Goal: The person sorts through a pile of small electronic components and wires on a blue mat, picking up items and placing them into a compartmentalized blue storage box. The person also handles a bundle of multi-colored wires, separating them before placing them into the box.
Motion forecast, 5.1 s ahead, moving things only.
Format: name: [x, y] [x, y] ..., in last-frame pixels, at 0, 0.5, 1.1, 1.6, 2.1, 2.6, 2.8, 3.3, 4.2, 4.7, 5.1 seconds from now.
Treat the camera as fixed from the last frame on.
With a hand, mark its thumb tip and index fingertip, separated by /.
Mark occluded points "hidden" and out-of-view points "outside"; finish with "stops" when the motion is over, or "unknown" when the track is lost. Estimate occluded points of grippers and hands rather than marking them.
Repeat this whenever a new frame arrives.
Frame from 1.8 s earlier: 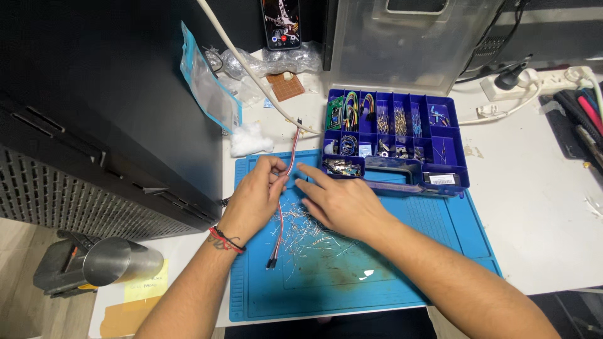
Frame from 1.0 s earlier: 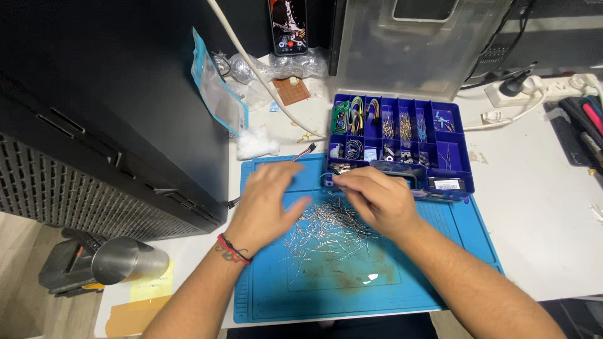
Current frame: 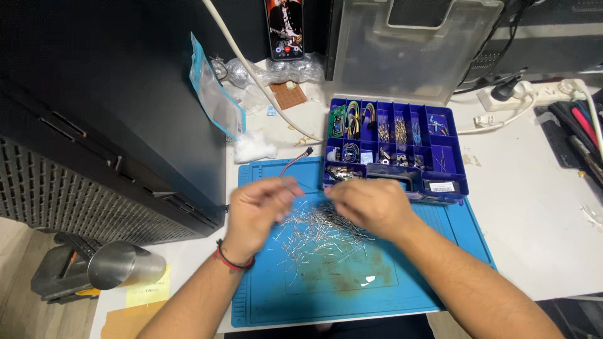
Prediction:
thin green wire: [315, 192] [328, 196] [312, 196] [317, 200] [321, 204] [323, 200] [323, 201] [319, 194] [321, 195] [318, 195] [331, 178]
left hand: [292, 195]/[295, 181] [305, 192]/[318, 182] [314, 201]/[321, 189] [318, 207]/[329, 192] [314, 210]/[318, 199] [314, 201]/[322, 198] [313, 199]/[321, 194] [313, 194]/[315, 186] [313, 199]/[317, 196] [311, 195]/[316, 191] [316, 199]/[315, 184]
right hand: [332, 195]/[330, 197] [353, 212]/[337, 214] [322, 209]/[325, 212] [326, 196]/[324, 196] [328, 204]/[327, 205] [329, 197]/[327, 191] [325, 194]/[322, 193] [325, 201]/[322, 185] [330, 194]/[323, 192] [317, 212]/[322, 190] [339, 180]/[335, 174]

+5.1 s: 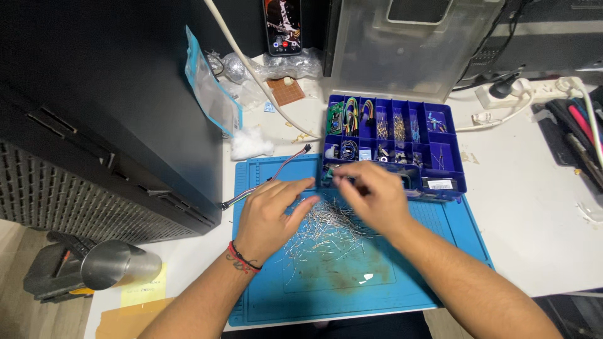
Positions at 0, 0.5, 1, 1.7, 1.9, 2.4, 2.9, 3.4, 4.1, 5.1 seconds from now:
thin green wire: [329, 175] [345, 149] [336, 147] [340, 148] [334, 153] [317, 193] [319, 194] [319, 194] [324, 193] [374, 165]
left hand: [315, 197]/[313, 181] [316, 199]/[315, 193] [315, 198]/[314, 194] [315, 199]/[315, 196] [316, 198]/[314, 182] [309, 194]/[314, 184] [312, 193]/[315, 190] [315, 198]/[317, 189] [317, 203]/[318, 191] [322, 216]/[331, 213]
right hand: [337, 178]/[333, 172] [358, 146]/[355, 143] [348, 164]/[339, 152] [344, 163]/[342, 156] [339, 159]/[337, 158] [323, 204]/[322, 206] [322, 201]/[321, 185] [324, 194]/[320, 187] [331, 192]/[334, 191] [428, 128]/[428, 126]

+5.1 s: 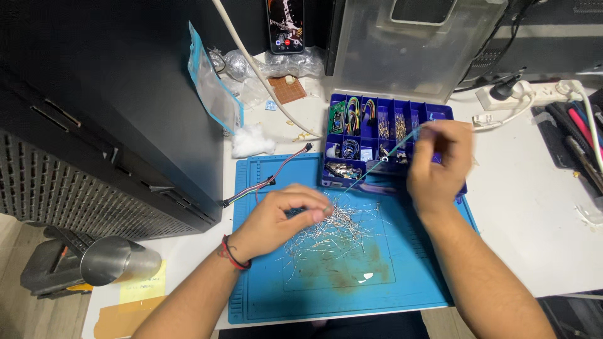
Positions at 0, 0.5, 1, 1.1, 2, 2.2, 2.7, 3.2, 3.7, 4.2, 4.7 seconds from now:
thin green wire: [377, 164] [297, 190] [354, 199] [343, 189] [322, 200] [322, 200] [328, 223] [329, 204] stops
left hand: [324, 214]/[332, 212] [259, 170]/[261, 154] [327, 225]/[340, 221] [328, 223]/[340, 220] [314, 200]/[325, 199] [314, 203]/[324, 202] [321, 225]/[325, 219] [320, 204]/[327, 197] [322, 204]/[324, 193] [319, 211]/[321, 201] [321, 204]/[320, 198]
right hand: [431, 128]/[432, 127] [317, 223]/[334, 230] [366, 185]/[378, 203] [358, 168]/[360, 178] [330, 196]/[328, 198] [332, 193]/[329, 195] [330, 222]/[331, 218] [329, 206]/[337, 204] [332, 196]/[330, 195] [327, 200]/[325, 202] [329, 193]/[325, 192]

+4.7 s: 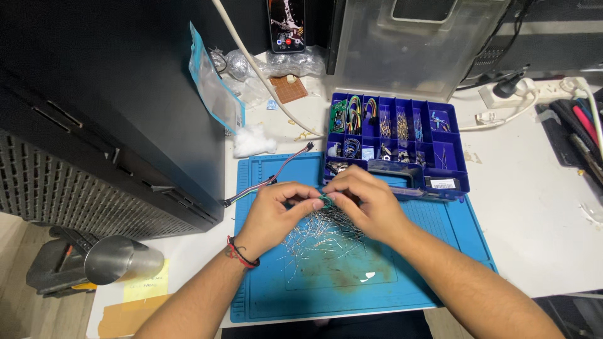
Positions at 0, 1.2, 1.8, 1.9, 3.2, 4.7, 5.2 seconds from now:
thin green wire: [326, 201] [322, 190] [322, 193] [323, 193] [351, 148] stops
pile of small resistors and diodes: [322, 230] [322, 230] [322, 230] [322, 230] [322, 230] [300, 231] [303, 224]
left hand: [322, 203]/[321, 197] [312, 190]/[319, 184] [315, 195]/[319, 190] [314, 195]/[319, 189] [309, 190]/[310, 177] [268, 161]/[272, 160] [272, 166]/[277, 164]
right hand: [329, 192]/[325, 191] [331, 191]/[331, 189] [333, 191]/[326, 189] [336, 188]/[328, 185] [366, 149]/[364, 143] [307, 242]/[295, 215] [321, 229]/[322, 218]

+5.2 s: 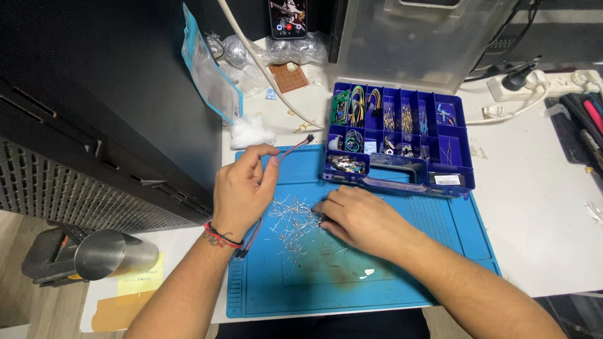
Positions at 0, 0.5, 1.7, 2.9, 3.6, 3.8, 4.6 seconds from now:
pile of small resistors and diodes: [303, 221] [293, 236] [343, 213] [317, 229] [333, 226] stops
left hand: [271, 159]/[277, 157] [257, 154]/[263, 149] [262, 155]/[261, 150] [297, 184]/[298, 176] [326, 209]/[326, 198] [325, 203]/[327, 200] [324, 199]/[326, 198]
right hand: [321, 225]/[322, 213] [292, 257]/[283, 220] [271, 257]/[265, 211] [335, 235]/[333, 218] [336, 196]/[333, 195] stops

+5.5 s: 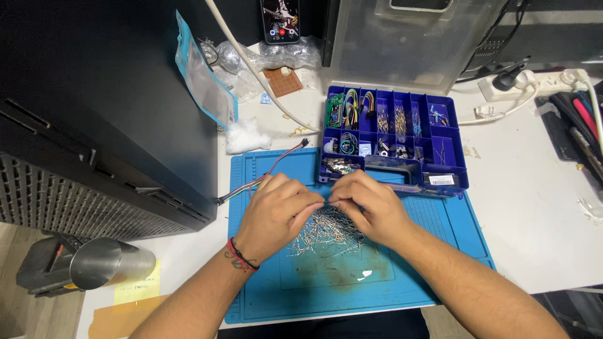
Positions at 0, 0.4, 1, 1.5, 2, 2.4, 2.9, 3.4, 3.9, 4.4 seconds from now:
small blue resistor: [327, 202] [326, 202] [326, 202] [362, 179] [414, 127] hidden hidden hidden hidden hidden
left hand: [319, 202]/[322, 200] [319, 206]/[322, 202] [318, 205]/[318, 200] [307, 193]/[309, 188] [313, 201]/[314, 197] [317, 231]/[322, 214] [317, 219]/[310, 221] [321, 213]/[316, 214] [323, 207]/[325, 200] [321, 206]/[323, 203]
right hand: [332, 196]/[331, 199] [331, 199]/[330, 201] [333, 197]/[334, 200] [359, 176]/[362, 180] [416, 129]/[422, 128] [398, 134]/[407, 107] [349, 188]/[339, 175] [330, 211]/[333, 211] [340, 198]/[336, 201] [333, 204]/[330, 205]

